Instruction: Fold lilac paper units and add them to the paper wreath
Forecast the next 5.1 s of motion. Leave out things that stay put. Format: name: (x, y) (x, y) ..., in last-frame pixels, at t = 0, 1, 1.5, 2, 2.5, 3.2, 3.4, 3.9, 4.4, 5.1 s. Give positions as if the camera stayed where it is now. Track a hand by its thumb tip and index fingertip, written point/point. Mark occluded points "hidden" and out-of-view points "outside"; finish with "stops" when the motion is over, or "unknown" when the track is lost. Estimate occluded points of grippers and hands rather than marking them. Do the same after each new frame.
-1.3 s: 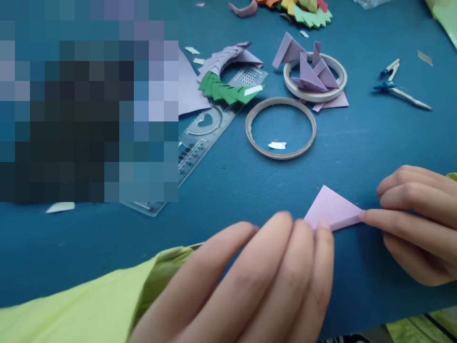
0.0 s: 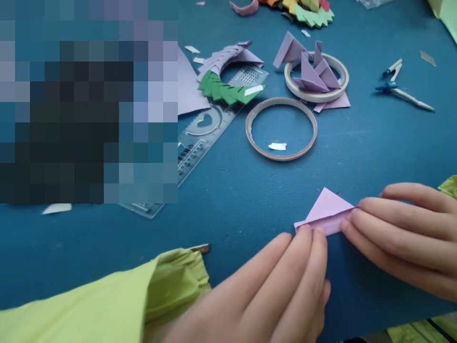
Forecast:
folded lilac paper unit: (326, 212) (332, 210) (342, 221) (377, 243) (376, 276) (382, 285) (377, 282) (371, 299) (360, 284) (341, 206)
left hand: (323, 298)/(324, 267) (321, 279)/(322, 255) (314, 280)/(336, 254) (386, 229)/(364, 272) (379, 251)/(346, 298) (379, 256)/(353, 308) (378, 258)/(350, 313) (385, 269)/(343, 308) (346, 234)/(322, 289) (308, 221)/(290, 263)
right hand: (387, 265)/(347, 247) (383, 261)/(339, 248) (366, 223)/(354, 221) outside/(406, 269) (379, 268)/(395, 283) unknown

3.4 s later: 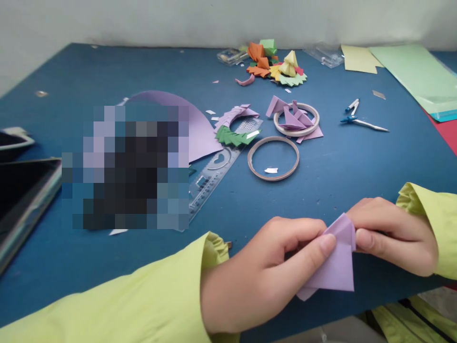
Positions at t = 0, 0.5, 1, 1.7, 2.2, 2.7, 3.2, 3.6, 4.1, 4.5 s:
folded lilac paper unit: (338, 257) (334, 270) (328, 261) (318, 210) (318, 209) (318, 209) (319, 210) (316, 210) (316, 209) (317, 206)
left hand: (338, 240)/(320, 282) (339, 245)/(314, 277) (315, 226)/(298, 266) (293, 224)/(281, 258) (299, 232)/(306, 211) (294, 233)/(306, 215) (300, 240)/(310, 220) (296, 254)/(310, 228) (293, 249)/(309, 229) (299, 225)/(300, 231)
right hand: (352, 249)/(348, 264) (336, 253)/(370, 263) (328, 243)/(345, 258) (336, 203)/(347, 219) (341, 215)/(339, 204) (339, 233)/(330, 208) (341, 237)/(329, 207) (345, 226)/(334, 219) (348, 226)/(337, 220) (342, 213)/(342, 214)

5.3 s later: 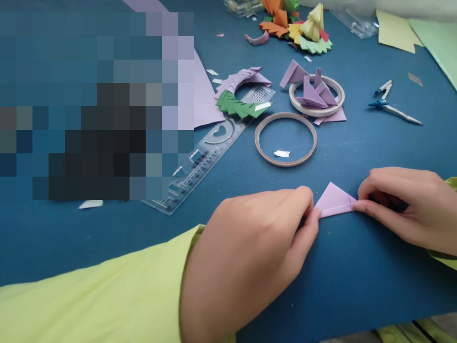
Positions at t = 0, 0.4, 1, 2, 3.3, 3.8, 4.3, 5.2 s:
folded lilac paper unit: (333, 201) (333, 199) (331, 200) (331, 200) (338, 215) (346, 218) (351, 215) (341, 225)
left hand: (310, 205)/(298, 231) (312, 204)/(298, 225) (335, 266)/(337, 230) (317, 240)/(308, 218) (325, 223)/(318, 230) (334, 213)/(316, 258) (332, 220)/(314, 257) (338, 232)/(346, 252)
right hand: (357, 203)/(364, 207) (378, 216)/(346, 210) (370, 226)/(339, 206) (372, 253)/(350, 219) (347, 226)/(339, 225) (343, 207)/(335, 191) (346, 215)/(345, 221) (350, 275)/(335, 233)

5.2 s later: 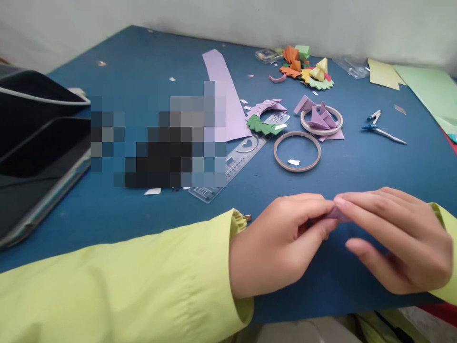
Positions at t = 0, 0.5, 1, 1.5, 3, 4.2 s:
folded lilac paper unit: (336, 212) (341, 205) (341, 210) (345, 214) (339, 188) (352, 173)
thin brownish tape roll: (297, 152) (297, 152) (297, 152) (297, 152) (297, 152) (327, 181)
left hand: (335, 219)/(341, 236) (332, 210)/(343, 211) (332, 212)/(350, 218) (333, 216)/(348, 224) (315, 192)/(320, 186) (329, 213)/(329, 224)
right hand: (343, 248)/(331, 216) (346, 208)/(346, 209) (347, 210)/(350, 219) (346, 218)/(351, 225) (343, 195)/(364, 215) (361, 210)/(337, 196)

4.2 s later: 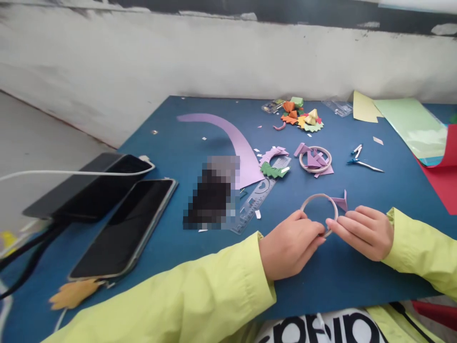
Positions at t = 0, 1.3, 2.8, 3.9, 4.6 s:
thin brownish tape roll: (318, 215) (312, 220) (320, 234) (356, 190) (356, 190)
lilac and green paper wreath: (273, 163) (311, 205) (294, 180) (316, 199) (319, 200)
left hand: (321, 237)/(323, 244) (314, 217)/(317, 221) (294, 195)/(298, 222) (320, 229)/(312, 248) (316, 235)/(310, 254)
right hand: (345, 232)/(326, 224) (336, 239)/(336, 229) (319, 265)/(328, 238) (324, 224)/(327, 223) (326, 233)/(325, 232)

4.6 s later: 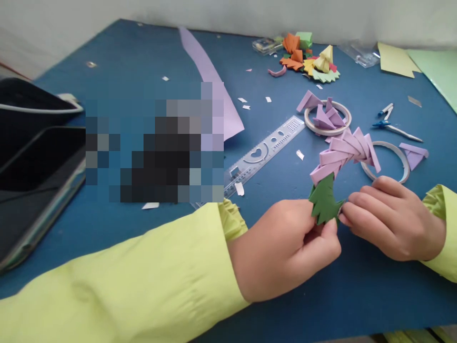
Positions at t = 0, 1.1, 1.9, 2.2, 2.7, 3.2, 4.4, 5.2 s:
lilac and green paper wreath: (336, 171) (345, 173) (341, 177) (332, 177) (332, 172) (347, 193) (343, 202) (349, 204)
left hand: (331, 224)/(320, 252) (339, 226)/(327, 262) (338, 228)/(319, 253) (334, 229)/(312, 245) (339, 219)/(323, 247) (346, 241)/(336, 245) (351, 252)/(341, 235) (351, 246)/(340, 238)
right hand: (346, 222)/(342, 219) (347, 218)/(355, 231) (348, 229)/(345, 238) (352, 221)/(351, 238) (353, 218)/(353, 223) (349, 217)/(353, 224) (349, 220)/(350, 227) (352, 216)/(356, 229)

